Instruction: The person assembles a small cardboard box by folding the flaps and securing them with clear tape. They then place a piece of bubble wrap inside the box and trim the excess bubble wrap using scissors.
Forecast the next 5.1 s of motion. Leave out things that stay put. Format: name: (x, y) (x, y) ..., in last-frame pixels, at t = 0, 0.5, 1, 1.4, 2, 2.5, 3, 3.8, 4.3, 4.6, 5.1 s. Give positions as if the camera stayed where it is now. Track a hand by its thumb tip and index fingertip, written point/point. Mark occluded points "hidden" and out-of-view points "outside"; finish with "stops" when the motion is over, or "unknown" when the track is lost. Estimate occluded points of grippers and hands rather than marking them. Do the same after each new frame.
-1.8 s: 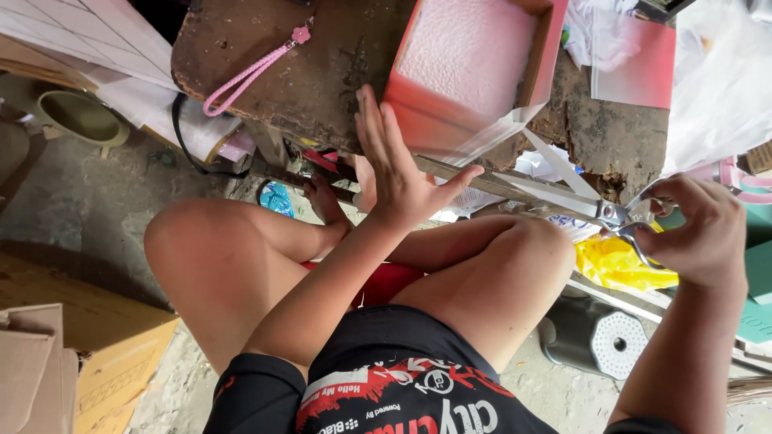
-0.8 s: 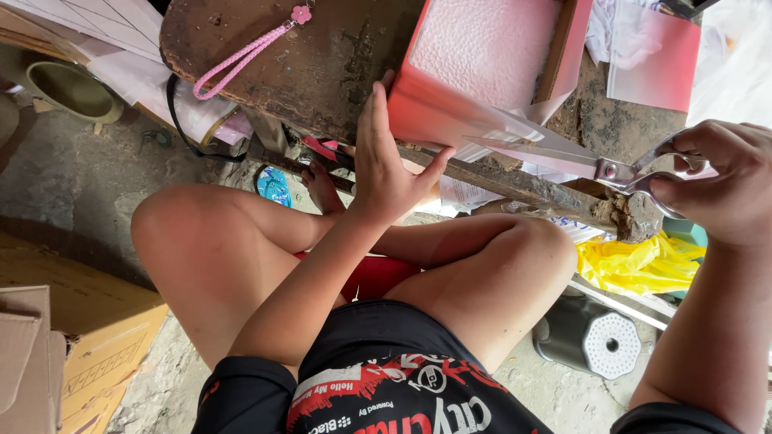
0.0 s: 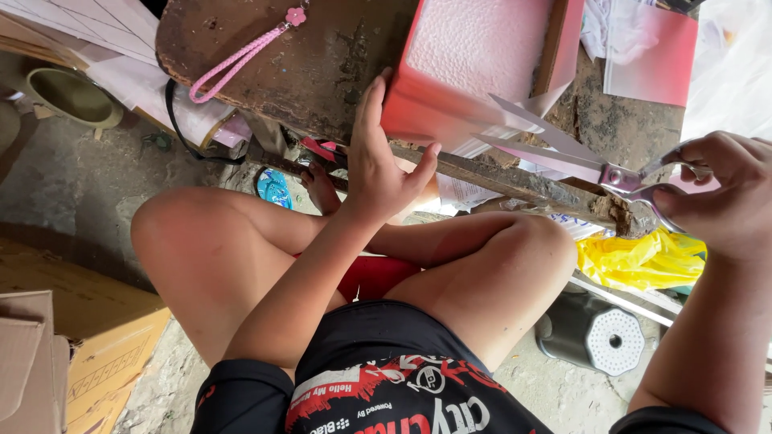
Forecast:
large metal scissors: (612, 176) (599, 165) (605, 163) (598, 158) (586, 155) (583, 149) (577, 153) (579, 163) (632, 215) (638, 231) (620, 213)
red cardboard box with bubble wrap lining: (480, 65) (481, 65) (479, 66) (479, 64) (480, 64) (477, 64) (477, 63) (484, 63) (518, 80) (526, 85) (526, 79)
left hand: (435, 143)/(378, 86) (435, 142)/(384, 87) (432, 141)/(382, 88) (430, 143)/(381, 88) (428, 143)/(383, 89) (426, 142)/(381, 91) (425, 147)/(380, 93) (431, 154)/(385, 98) (476, 205)/(445, 149) (483, 212)/(452, 156) (482, 207)/(453, 151)
right hand: (661, 186)/(675, 164) (657, 170)/(669, 157) (655, 172)/(671, 159) (646, 166)/(667, 152) (643, 161)/(649, 146) (642, 158)/(649, 149) (636, 162)/(646, 153) (645, 177)/(652, 165) (691, 228)/(696, 218) (699, 247)/(699, 229) (683, 232)/(693, 223)

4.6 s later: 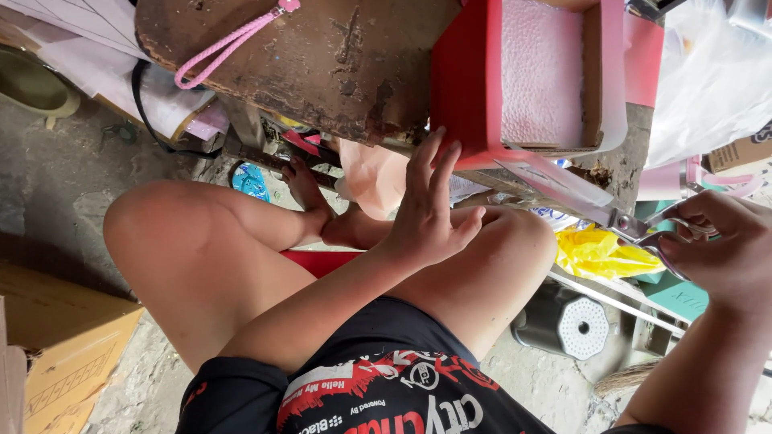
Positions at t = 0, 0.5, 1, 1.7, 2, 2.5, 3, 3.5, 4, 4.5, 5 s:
large metal scissors: (621, 222) (606, 205) (610, 214) (603, 244) (619, 254) (623, 260) (624, 264) (615, 261) (616, 249) (614, 246) (597, 220)
red cardboard box with bubble wrap lining: (528, 80) (529, 74) (525, 74) (524, 78) (546, 86) (555, 86) (555, 87) (559, 85) (556, 83) (554, 81) (559, 77)
left hand: (484, 204)/(457, 149) (482, 200)/(459, 144) (479, 201)/(458, 145) (488, 220)/(472, 158) (514, 241)/(510, 176) (518, 238)/(521, 174) (516, 237)/(523, 175) (509, 237)/(524, 176) (505, 236)/(518, 175) stops
right hand: (675, 236)/(676, 219) (664, 221)/(673, 214) (663, 229)/(672, 224) (652, 273)/(657, 257) (656, 286)/(681, 281) (630, 285)/(685, 285) (661, 290)/(678, 293) (645, 292)/(666, 291) (632, 280)/(670, 285) (640, 279)/(654, 294) (620, 246)/(644, 252)

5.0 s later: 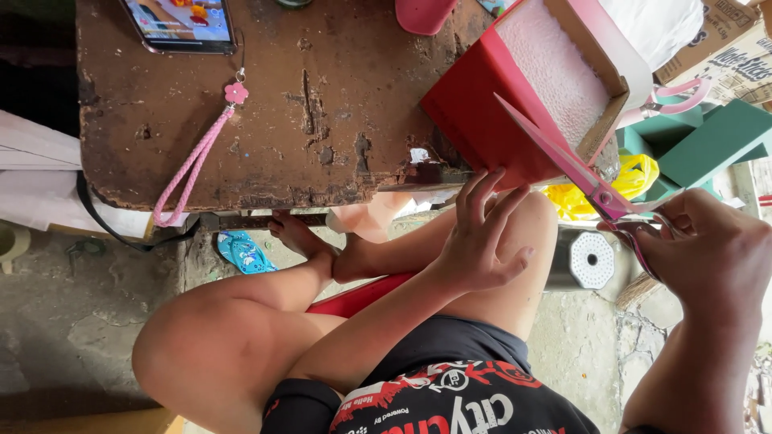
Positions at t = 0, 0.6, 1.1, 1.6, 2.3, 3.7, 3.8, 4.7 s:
large metal scissors: (604, 199) (593, 191) (589, 192) (584, 183) (573, 171) (652, 79) (662, 70) (622, 197)
red cardboard box with bubble wrap lining: (533, 87) (559, 88) (562, 97) (561, 94) (563, 95) (506, 104) (538, 98) (559, 94)
left hand: (529, 247)/(526, 189) (512, 150)/(467, 45) (521, 154)/(474, 51) (525, 160)/(479, 58) (523, 161)/(479, 64) (602, 226)/(576, 172) (595, 176)/(587, 162) (598, 154)/(570, 156)
right hand: (634, 218)/(659, 219) (614, 219)/(659, 217) (609, 221)/(659, 231) (615, 215)/(651, 223) (605, 205)/(646, 223) (597, 83)/(660, 36) (615, 83)/(662, 45) (653, 201)/(673, 165)

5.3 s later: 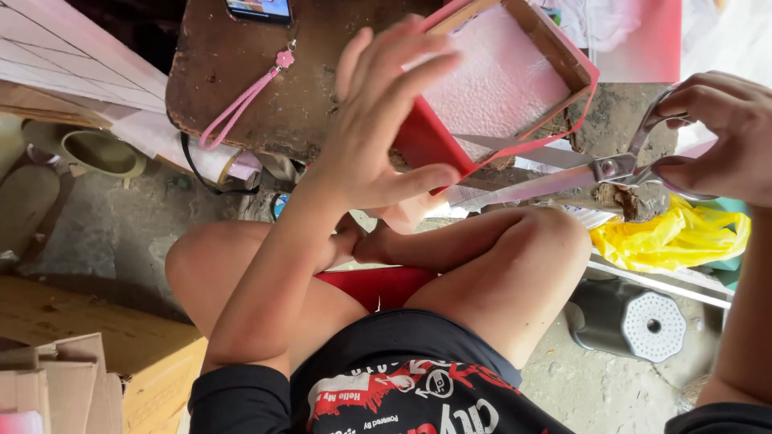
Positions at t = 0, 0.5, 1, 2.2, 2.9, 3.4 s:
large metal scissors: (608, 169) (611, 160) (609, 156) (613, 210) (618, 226) (609, 219)
left hand: (454, 178)/(459, 62) (466, 181)/(375, 62) (461, 179)/(386, 66) (487, 177)/(398, 95) (501, 180)/(405, 107) (505, 181)/(407, 114)
right hand: (654, 161)/(655, 118) (648, 157)/(657, 106) (642, 150)/(656, 104) (671, 225)/(678, 201) (679, 243)/(690, 236) (643, 226)/(692, 241)

